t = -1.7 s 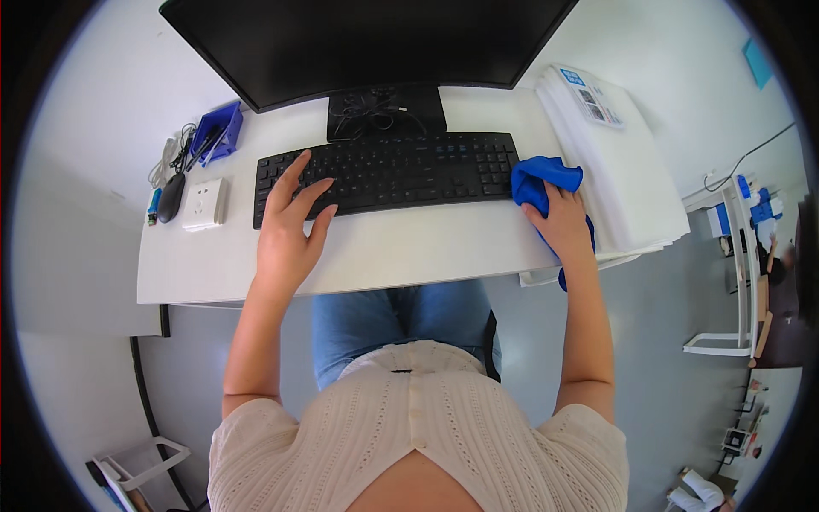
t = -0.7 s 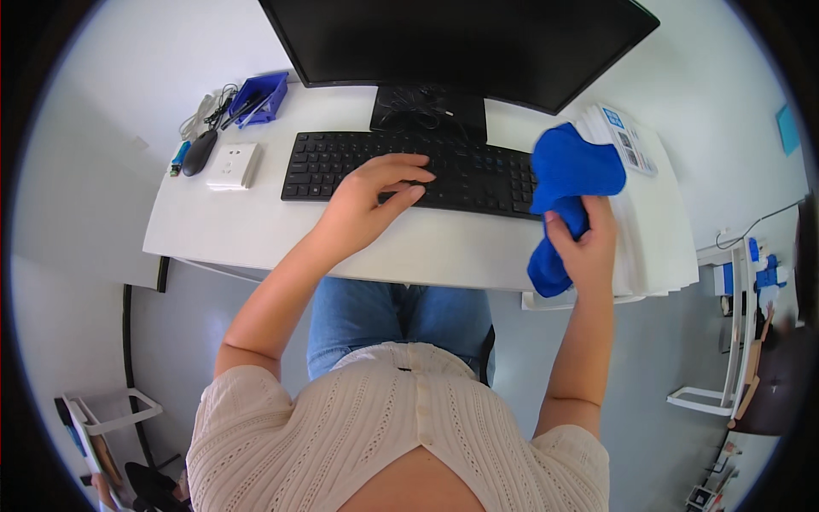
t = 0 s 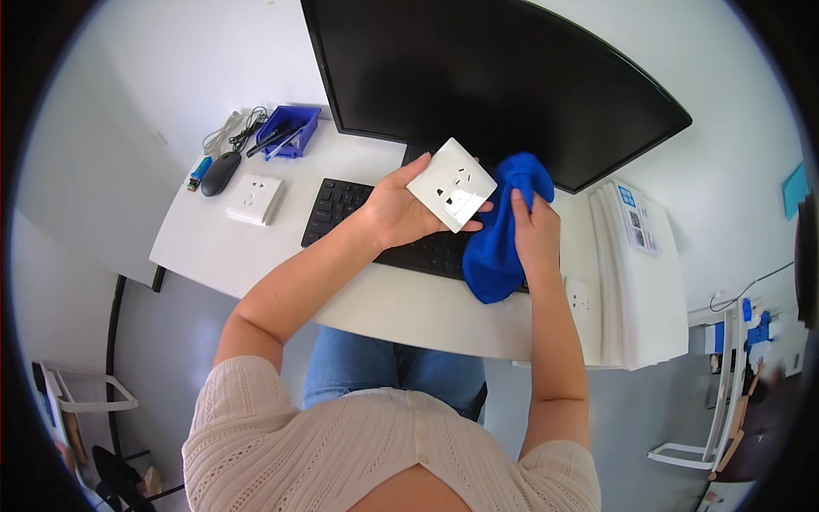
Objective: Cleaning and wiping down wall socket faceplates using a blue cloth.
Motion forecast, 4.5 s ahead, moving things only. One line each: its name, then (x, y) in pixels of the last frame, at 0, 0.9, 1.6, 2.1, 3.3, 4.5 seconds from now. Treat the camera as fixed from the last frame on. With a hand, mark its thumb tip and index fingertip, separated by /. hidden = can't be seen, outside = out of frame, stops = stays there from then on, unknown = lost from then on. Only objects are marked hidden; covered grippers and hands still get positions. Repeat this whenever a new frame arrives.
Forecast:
blue cloth: (505, 224) (471, 172) (408, 216) (418, 237) (446, 210) (465, 230)
white socket faceplate: (452, 184) (451, 228) (434, 168) hidden (431, 227) (448, 207)
left hand: (426, 149)/(473, 161) (435, 188)/(475, 202) (396, 155)/(454, 163) (430, 210)/(467, 219) (437, 194)/(470, 196) (437, 201)/(464, 193)
right hand: (507, 198)/(513, 194) (457, 186)/(466, 169) (395, 282)/(372, 241) (423, 226)/(435, 179) (416, 237)/(424, 202) (459, 198)/(472, 171)

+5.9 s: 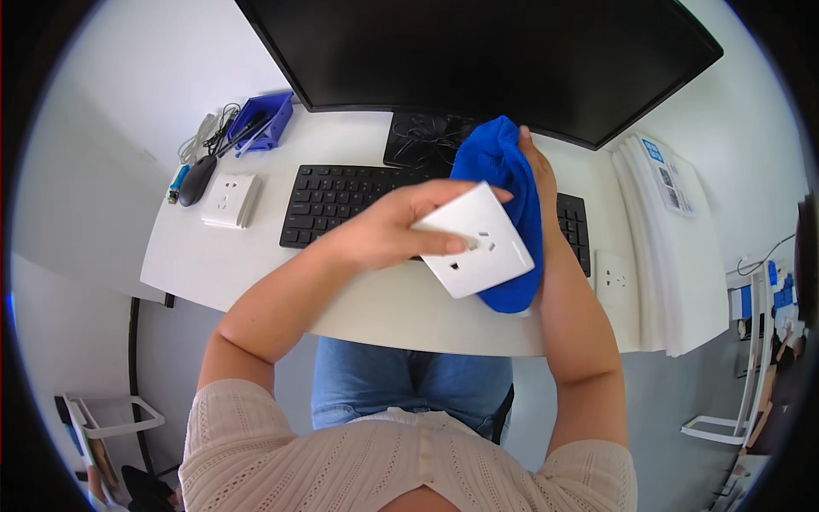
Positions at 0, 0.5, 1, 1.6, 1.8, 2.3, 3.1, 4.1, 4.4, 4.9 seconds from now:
blue cloth: (508, 189) (418, 217) (463, 232) (483, 208) (428, 224) (435, 222) (410, 206) (469, 155) (472, 157) (449, 180)
white socket faceplate: (473, 239) (431, 137) (457, 172) (421, 143) (424, 143) (441, 156) (389, 157) (426, 206) (427, 212) (411, 182)
left hand: (465, 205)/(479, 155) (370, 134)/(429, 130) (454, 195)/(480, 184) (406, 123)/(423, 103) (421, 137)/(416, 100) (437, 160)/(436, 111) (339, 101)/(422, 104) (389, 140)/(458, 167) (398, 143)/(454, 178) (365, 116)/(457, 129)
right hand: (528, 125)/(494, 147) (389, 242)/(393, 172) (489, 142)/(496, 130) (512, 143)/(475, 140) (469, 171)/(446, 148) (470, 172)/(463, 147) (451, 202)/(450, 194) (443, 200)/(428, 170) (443, 198)/(425, 174) (420, 230)/(398, 208)

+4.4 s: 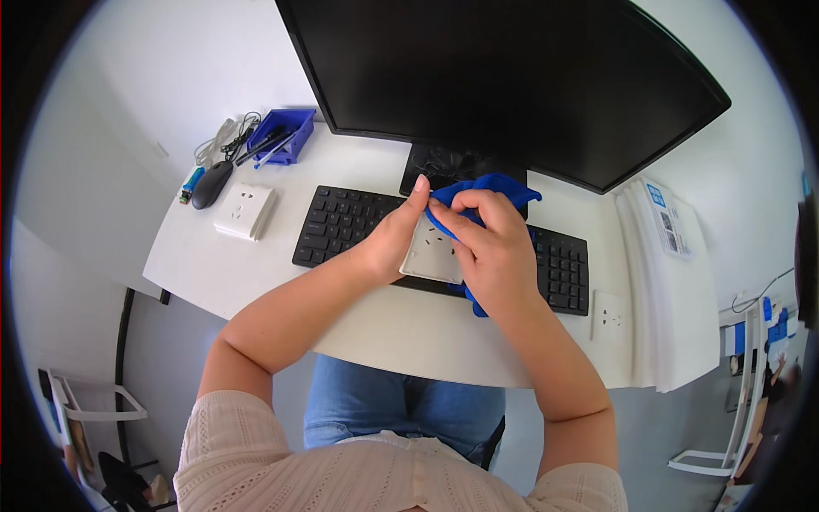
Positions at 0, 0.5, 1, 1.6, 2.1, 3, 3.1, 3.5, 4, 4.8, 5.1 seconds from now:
blue cloth: (486, 195) (464, 215) (465, 216) (465, 217) (468, 219) (479, 216) (471, 207) (477, 248) (462, 225) (463, 251) (471, 238)
white socket faceplate: (439, 243) (426, 214) (435, 227) (420, 196) (418, 202) (419, 203) (423, 207) (419, 202) (419, 208) (440, 234) (431, 214)
left hand: (417, 175)/(466, 213) (389, 147)/(474, 165) (397, 158)/(484, 174) (373, 135)/(449, 142) (396, 145)/(444, 144) (382, 139)/(445, 148) (387, 141)/(449, 150) (382, 134)/(449, 138) (385, 143)/(453, 145) (416, 166)/(480, 182) (395, 150)/(464, 156)
right hand: (456, 231)/(442, 208) (432, 260)/(414, 238) (436, 246)/(430, 220) (463, 237)/(451, 212) (452, 247)/(433, 233) (486, 213)/(475, 190) (467, 222)/(454, 198) (471, 235)/(457, 217) (424, 255)/(410, 239) (455, 234)/(449, 216) (434, 253)/(426, 239)

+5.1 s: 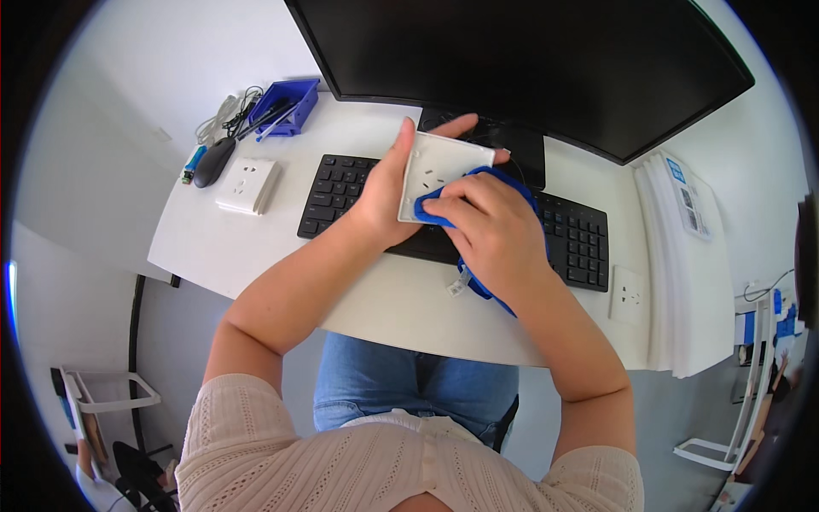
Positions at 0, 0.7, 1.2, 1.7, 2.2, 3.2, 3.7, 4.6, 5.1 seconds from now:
blue cloth: (486, 205) (498, 188) (500, 223) (491, 215) (496, 202) (481, 203) (486, 197) (480, 173) (492, 183)
white socket faceplate: (443, 179) (463, 209) (472, 195) (442, 168) (457, 206) (450, 196) (441, 170) (448, 188) (456, 203)
left hand: (402, 111)/(477, 119) (426, 136)/(494, 151) (431, 137)/(482, 137) (391, 105)/(465, 107) (435, 131)/(498, 163) (413, 119)/(500, 139) (385, 104)/(465, 108) (408, 120)/(485, 136) (420, 140)/(481, 162)
right hand: (447, 221)/(439, 206) (474, 201)/(467, 175) (498, 181)/(498, 161) (441, 223)/(437, 205) (470, 199)/(465, 175) (465, 211)/(452, 186) (438, 227)/(426, 211) (453, 213)/(436, 182) (465, 203)/(453, 172)

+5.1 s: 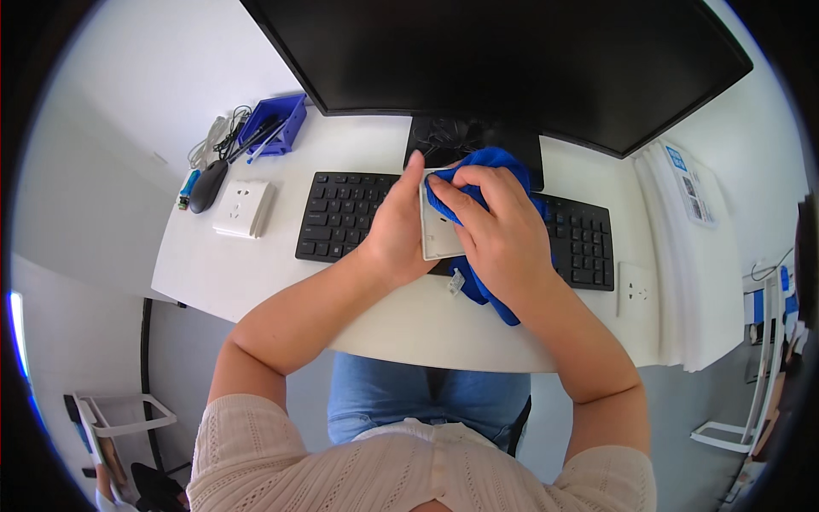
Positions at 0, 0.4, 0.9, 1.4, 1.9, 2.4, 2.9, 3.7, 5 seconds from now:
blue cloth: (486, 192) (475, 187) (479, 212) (482, 216) (472, 214) (471, 249) (533, 207) (482, 225) (537, 221)
white socket faceplate: (452, 214) (416, 170) (431, 186) (429, 182) (408, 163) (429, 180) (469, 150) hidden (465, 171)
left hand: (410, 153)/(475, 170) (343, 117)/(435, 104) (378, 123)/(459, 125) (369, 118)/(449, 117) (352, 100)/(433, 99) (385, 113)/(440, 127) (445, 156)/(458, 145) (445, 169)/(491, 180) (438, 158)/(452, 141)
right hand: (461, 214)/(445, 185) (459, 223)/(437, 202) (476, 199)/(461, 171) (484, 190)/(471, 168) (466, 207)/(453, 198) (466, 227)/(468, 212) (554, 131)/(557, 136) (449, 202)/(475, 136) (561, 143)/(526, 101)

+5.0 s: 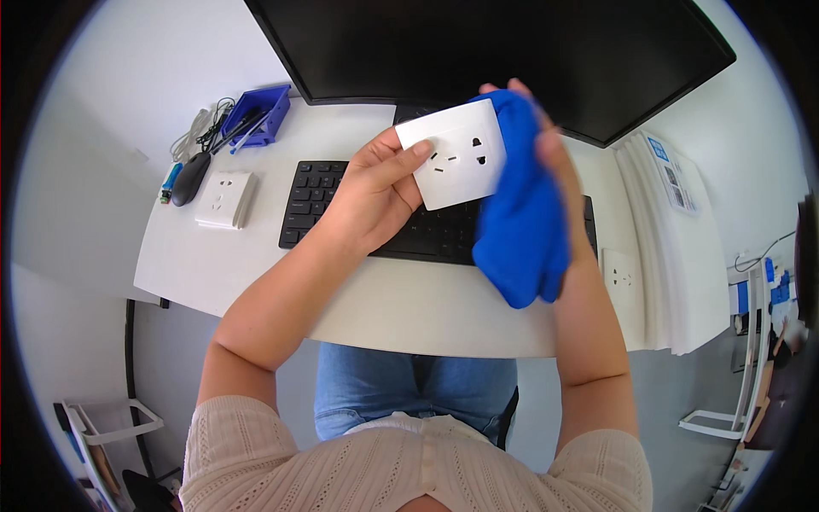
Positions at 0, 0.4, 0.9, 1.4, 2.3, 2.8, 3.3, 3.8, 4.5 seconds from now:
blue cloth: (525, 205) (475, 225) (510, 179) (459, 236) (474, 219) (563, 183) (486, 213) (450, 188) (478, 209)
white socket faceplate: (453, 155) (446, 169) (428, 135) (432, 160) (465, 185) (449, 130) (463, 167) (452, 126) (456, 178)
left hand: (427, 142)/(440, 126) (461, 186)/(466, 154) (418, 149)/(420, 129) (450, 163)/(445, 137) (467, 246)/(490, 178) (433, 157)/(436, 100) (461, 188)/(467, 167) (426, 153)/(446, 132) (474, 206)/(481, 174)
right hand: (549, 127)/(514, 88) (485, 151)/(486, 134) (595, 134)/(531, 100) (475, 170)/(467, 138) (473, 181)/(487, 111) (554, 126)/(536, 110) (515, 137)/(517, 129) (435, 188)/(452, 117) (498, 136)/(503, 140)

